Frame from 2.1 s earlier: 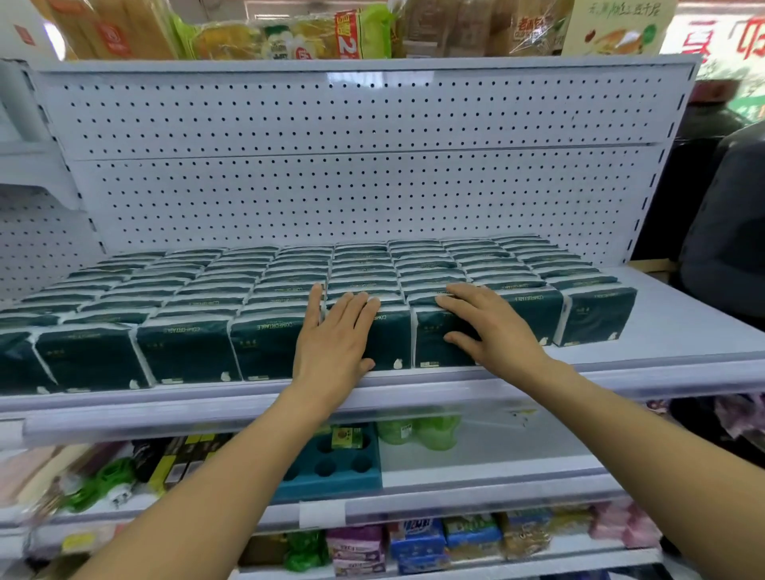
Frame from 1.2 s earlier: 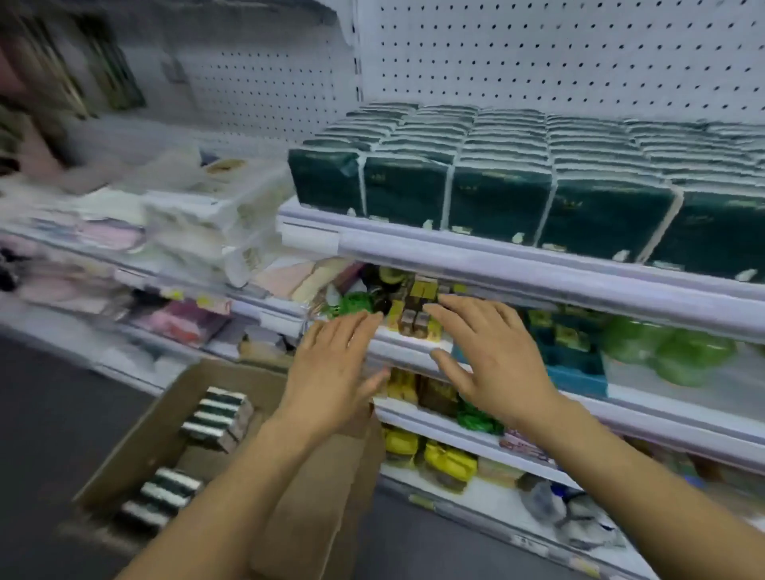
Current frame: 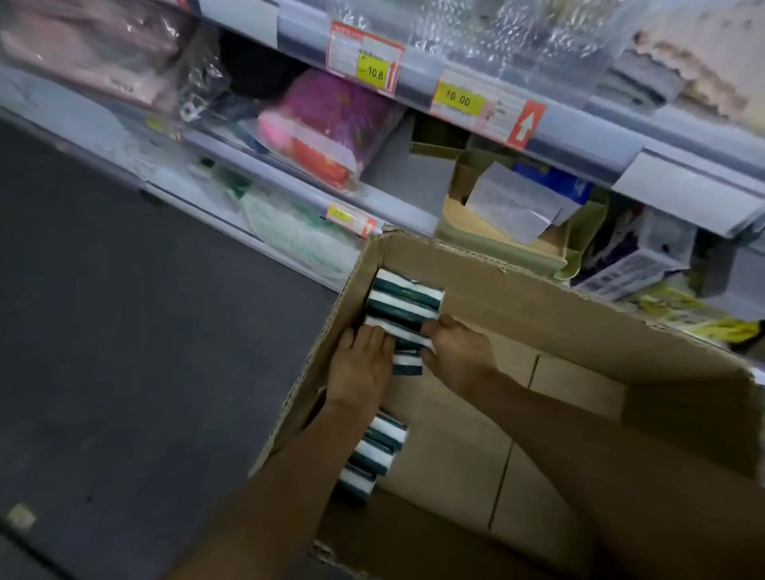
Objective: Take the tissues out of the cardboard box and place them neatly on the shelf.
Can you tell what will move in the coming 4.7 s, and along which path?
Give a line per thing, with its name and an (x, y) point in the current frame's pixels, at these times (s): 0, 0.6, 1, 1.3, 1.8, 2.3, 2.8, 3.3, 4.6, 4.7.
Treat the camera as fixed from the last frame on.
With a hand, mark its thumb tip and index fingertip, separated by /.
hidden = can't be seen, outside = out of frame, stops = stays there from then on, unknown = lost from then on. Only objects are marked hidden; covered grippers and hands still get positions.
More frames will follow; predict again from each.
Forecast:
dark green tissue pack: (400, 336) (587, 384) outside hidden hidden hidden hidden hidden hidden hidden
dark green tissue pack: (402, 362) (530, 440) outside hidden hidden hidden hidden hidden hidden hidden
left hand: (379, 362)/(384, 339) (506, 438)/(497, 395) outside unknown
right hand: (426, 345)/(425, 328) (661, 402)/(646, 378) unknown

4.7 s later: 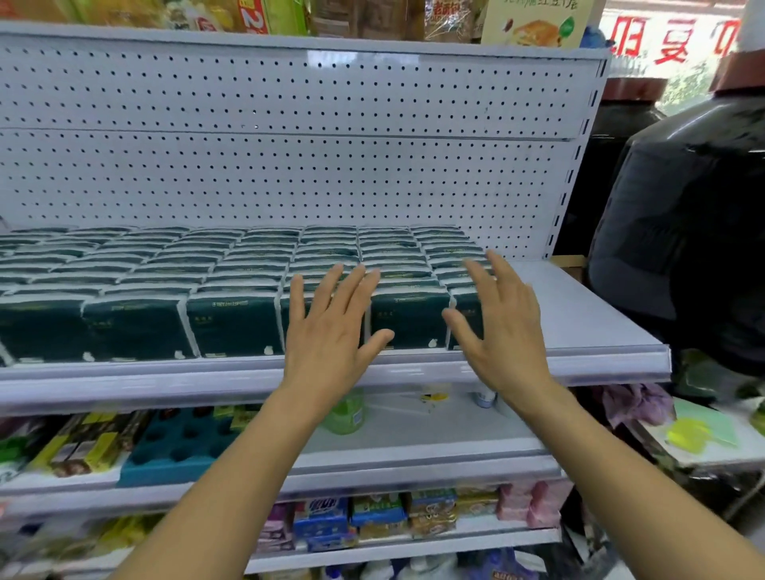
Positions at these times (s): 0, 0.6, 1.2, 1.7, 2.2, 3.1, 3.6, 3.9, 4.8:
left hand: (390, 325)/(369, 271) outside outside outside outside outside outside outside outside
right hand: (449, 305)/(469, 262) outside outside outside outside outside outside outside outside

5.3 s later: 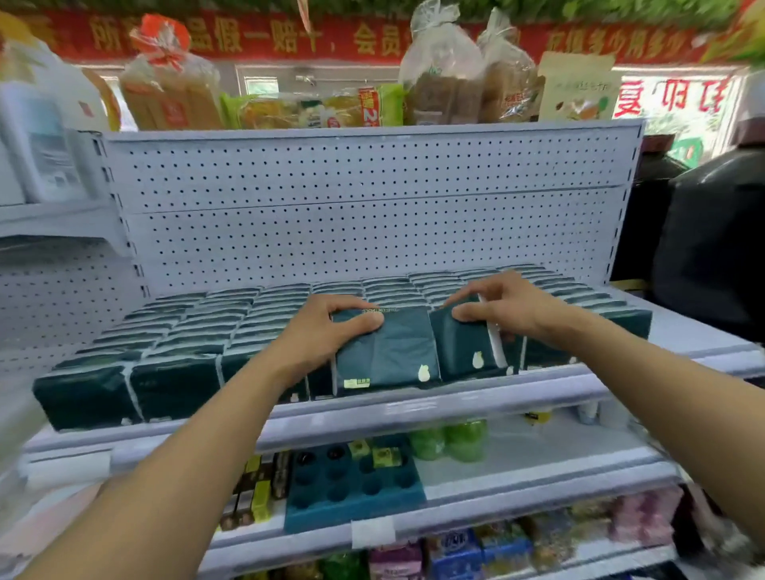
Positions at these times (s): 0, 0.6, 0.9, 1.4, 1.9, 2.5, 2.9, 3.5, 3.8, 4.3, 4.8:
dark green tissue pack: (467, 341) (505, 262) (523, 252) (573, 243) (587, 244) (555, 349) (539, 357) (549, 356) stops
dark green tissue pack: (385, 349) (444, 262) (458, 255) (517, 250) (543, 261) (527, 251) (529, 254) (527, 261) (531, 255) (512, 323) (497, 351)
left hand: (383, 317)/(382, 315) (447, 245)/(438, 240) (461, 240)/(450, 234) (517, 235)/(512, 234) (544, 243)/(537, 242) (524, 233)/(516, 233) (523, 236)/(519, 235) (521, 246)/(514, 243) (524, 243)/(517, 240) (519, 306)/(513, 281) (484, 378)/(481, 314)
right hand: (453, 312)/(447, 309) (514, 253)/(517, 240) (537, 245)/(538, 235) (596, 236)/(600, 228) (613, 239)/(609, 227) (585, 330)/(573, 319) (550, 361)/(537, 312) (551, 320)/(540, 287) (570, 271)/(572, 259) (520, 321)/(523, 295) (508, 358)/(519, 329)

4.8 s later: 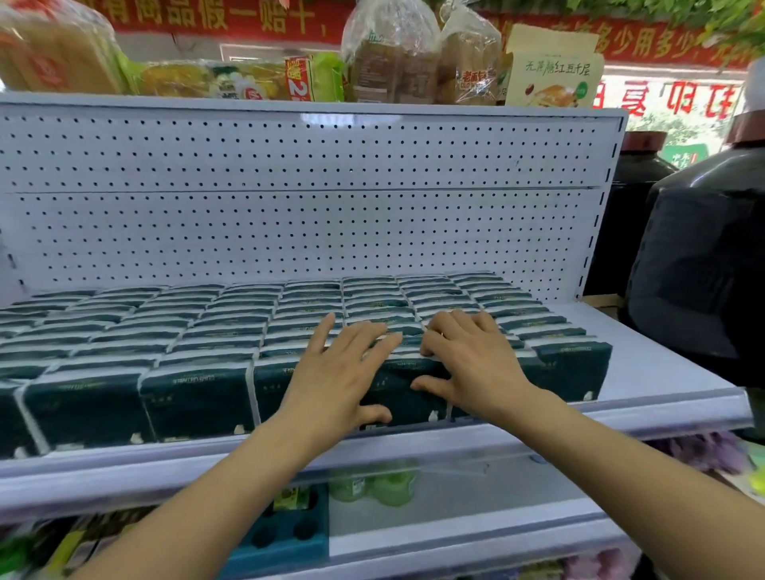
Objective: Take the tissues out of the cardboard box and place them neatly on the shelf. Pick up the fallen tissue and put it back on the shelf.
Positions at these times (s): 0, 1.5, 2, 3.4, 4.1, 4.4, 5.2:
dark green tissue pack: (404, 389) hidden hidden hidden hidden (423, 389) (423, 389)
dark green tissue pack: hidden hidden outside outside outside outside (289, 406)
left hand: (385, 423)/(388, 340) outside outside outside outside outside (262, 414)/(266, 347)
right hand: (417, 399)/(433, 363) outside outside outside outside outside (310, 392)/(332, 357)

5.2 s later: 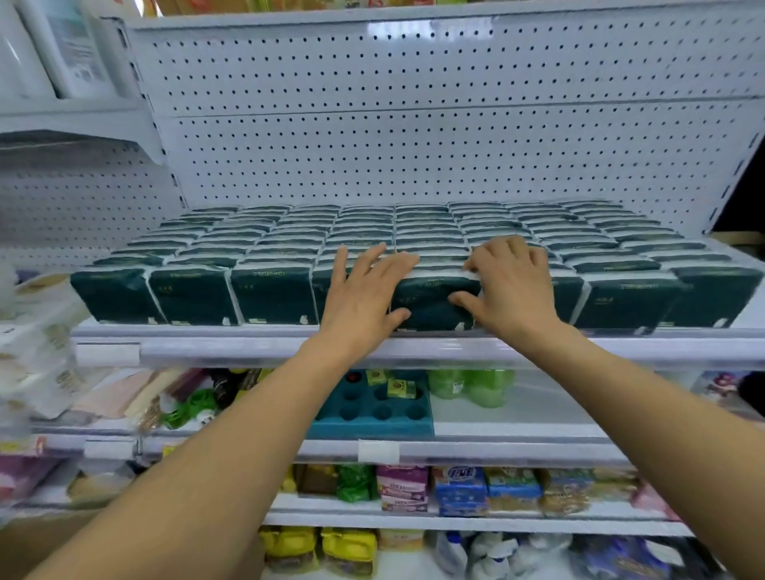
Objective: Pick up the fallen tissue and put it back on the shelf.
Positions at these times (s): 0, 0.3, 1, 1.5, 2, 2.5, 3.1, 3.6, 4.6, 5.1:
dark green tissue pack: (433, 301) (444, 300) (442, 300) (449, 302) stops
left hand: (409, 306)/(414, 250) (419, 299)/(430, 251) (426, 307)/(421, 245) (403, 521)/(383, 469) outside outside outside outside outside outside
right hand: (449, 292)/(468, 264) (463, 297)/(478, 265) (460, 302)/(464, 251) (492, 524)/(488, 471) outside outside outside outside outside outside

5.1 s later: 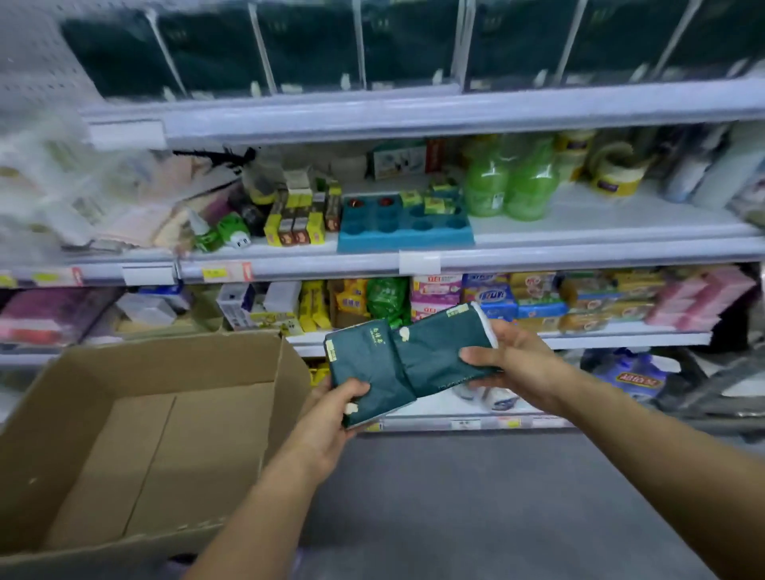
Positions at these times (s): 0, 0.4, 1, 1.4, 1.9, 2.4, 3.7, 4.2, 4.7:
dark green tissue pack: (445, 349) (442, 238) (403, 105) (343, 62) (394, 26) (393, 37) outside stops
dark green tissue pack: (366, 371) (328, 267) (310, 134) (278, 115) (276, 85) (263, 75) (294, 34) (301, 40) (298, 46)
left hand: (366, 389)/(367, 371) (321, 283)/(320, 265) (344, 121)/(309, 128) (296, 107)/(273, 110) (280, 77)/(264, 78) (268, 67)/(257, 70) (256, 26)/outside (285, 55)/outside (260, 71)/outside
right hand: (460, 356)/(457, 334) (477, 266)/(468, 244) (389, 55)/(416, 94) (339, 78)/(365, 36) (399, 36)/outside (386, 86)/outside (284, 30)/outside (316, 62)/outside (291, 54)/outside

